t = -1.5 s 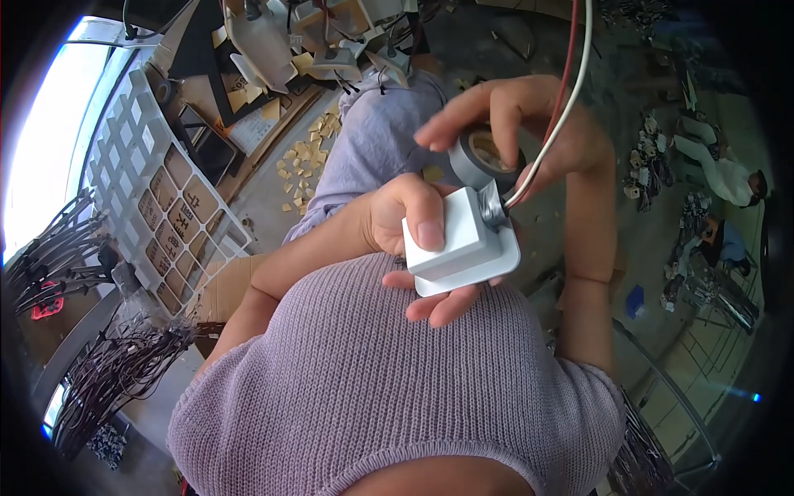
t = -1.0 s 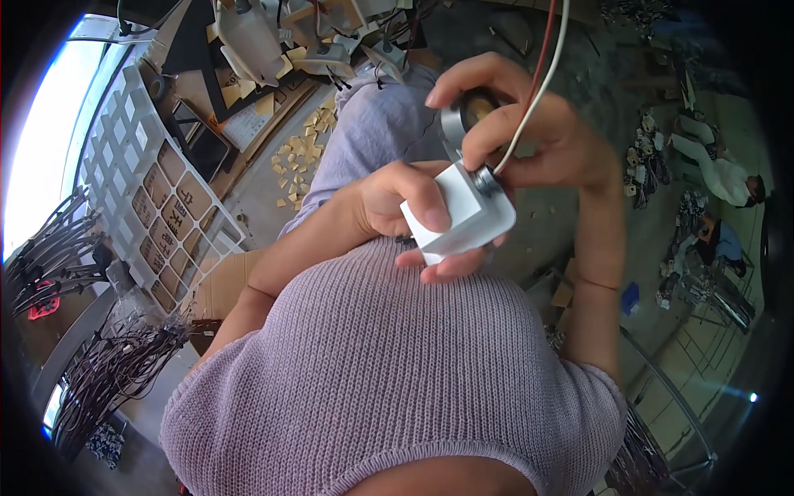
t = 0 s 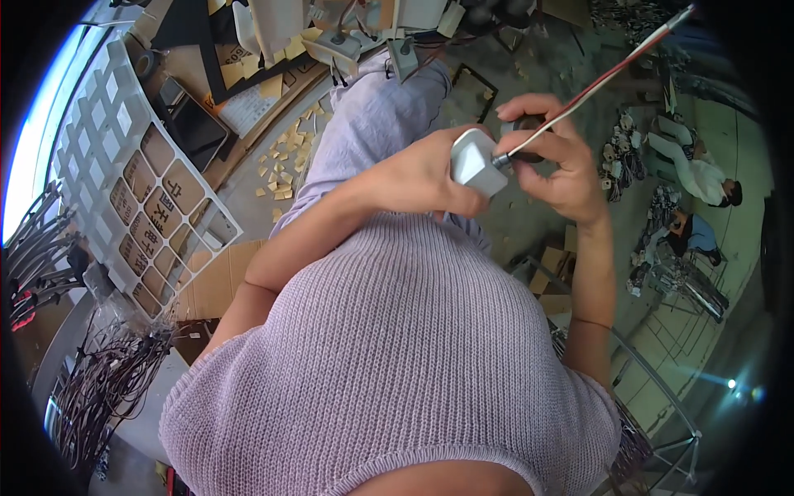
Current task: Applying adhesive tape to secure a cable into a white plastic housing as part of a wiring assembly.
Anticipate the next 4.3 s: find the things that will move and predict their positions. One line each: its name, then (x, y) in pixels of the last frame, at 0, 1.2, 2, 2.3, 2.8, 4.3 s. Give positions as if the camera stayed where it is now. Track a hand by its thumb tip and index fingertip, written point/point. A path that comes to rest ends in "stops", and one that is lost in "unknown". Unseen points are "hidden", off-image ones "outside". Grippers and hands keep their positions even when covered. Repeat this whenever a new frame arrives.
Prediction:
white plastic housing with red and white wires: (476, 165) (478, 211) (456, 153) (452, 138) (466, 221) (477, 192)
roll of gray adhesive tape: (527, 138) (494, 123) (517, 157) (510, 162) (507, 158) (525, 142)
left hand: (484, 203)/(488, 159) (442, 186)/(509, 254) (472, 193)/(478, 170) (465, 165)/(455, 119) (447, 198)/(497, 253) (504, 176)/(507, 165)
right hand: (520, 166)/(502, 144) (517, 171)/(504, 159) (501, 174)/(497, 143) (483, 179)/(490, 136) (503, 234)/(459, 151) (518, 180)/(515, 81)

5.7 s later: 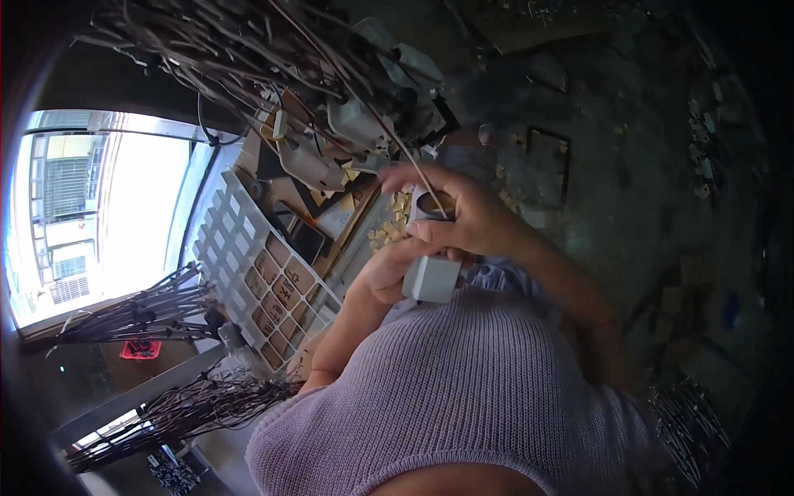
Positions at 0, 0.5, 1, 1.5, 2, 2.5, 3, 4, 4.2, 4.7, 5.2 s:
white plastic housing with red and white wires: (432, 278) (399, 296) (249, 196) (309, 205) stops
roll of gray adhesive tape: (432, 208) (458, 280) (521, 204) (585, 111) (504, 116) (499, 157) (486, 174) (452, 150) (502, 147) (394, 148) (481, 145)
white plastic housing with red and white wires: hidden hidden hidden (475, 183) (445, 164) (458, 176) (454, 143) (463, 238) (465, 204) (459, 202) (443, 200)
left hand: (423, 241)/(450, 238) (389, 314)/(392, 304) (273, 214)/(225, 210) (506, 221)/(501, 120) (466, 193)/(447, 108) (474, 209)/(463, 133) (473, 163)/(449, 106) (450, 269)/(515, 260) (479, 238)/(505, 211) (454, 211)/(502, 194) (435, 217)/(479, 207)
right hand: (418, 234)/(404, 187) (464, 304)/(472, 295) (437, 55)/(445, 50) (608, 73)/(550, 68) (500, 158)/(494, 81) (502, 221)/(474, 133) (483, 238)/(468, 83) (495, 184)/(465, 188) (519, 177)/(485, 164) (467, 128)/(456, 114) (472, 183)/(461, 152)

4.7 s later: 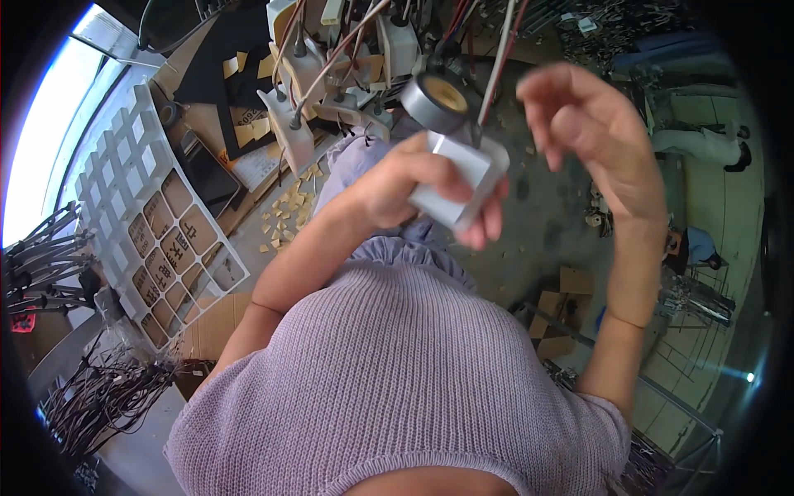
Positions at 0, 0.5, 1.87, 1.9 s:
roll of gray adhesive tape: (435, 102) (518, 137) (498, 156) (485, 148)
white plastic housing with red and white wires: (458, 179) (447, 172) (423, 152) (421, 151)
left hand: (459, 187)/(497, 183) (440, 188)/(477, 189) (447, 159)/(448, 144) (447, 157)/(445, 138)
right hand: (564, 129)/(503, 99) (518, 170)/(474, 132) (484, 175)/(468, 135) (497, 181)/(468, 132)

